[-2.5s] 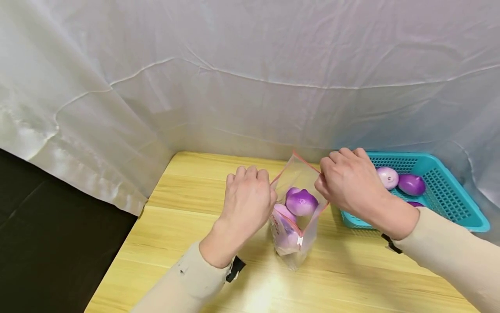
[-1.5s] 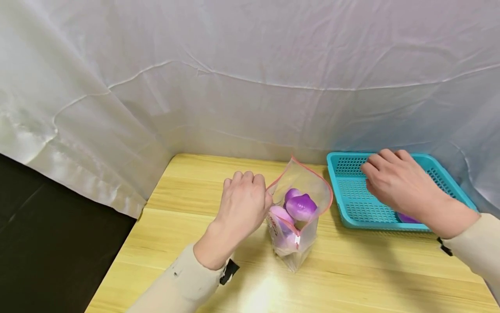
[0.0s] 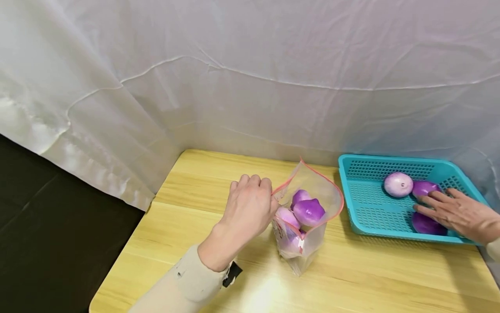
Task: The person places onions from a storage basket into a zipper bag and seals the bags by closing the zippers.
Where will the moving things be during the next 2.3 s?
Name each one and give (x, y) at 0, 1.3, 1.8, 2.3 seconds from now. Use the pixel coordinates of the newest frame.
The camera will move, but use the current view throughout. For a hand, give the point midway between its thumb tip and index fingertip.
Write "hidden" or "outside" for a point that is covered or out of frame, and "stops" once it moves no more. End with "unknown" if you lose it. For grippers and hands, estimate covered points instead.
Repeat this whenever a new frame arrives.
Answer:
dark purple onion: (429, 223) (391, 200) (390, 185) hidden
right hand: (434, 212) (397, 204) (394, 188) unknown

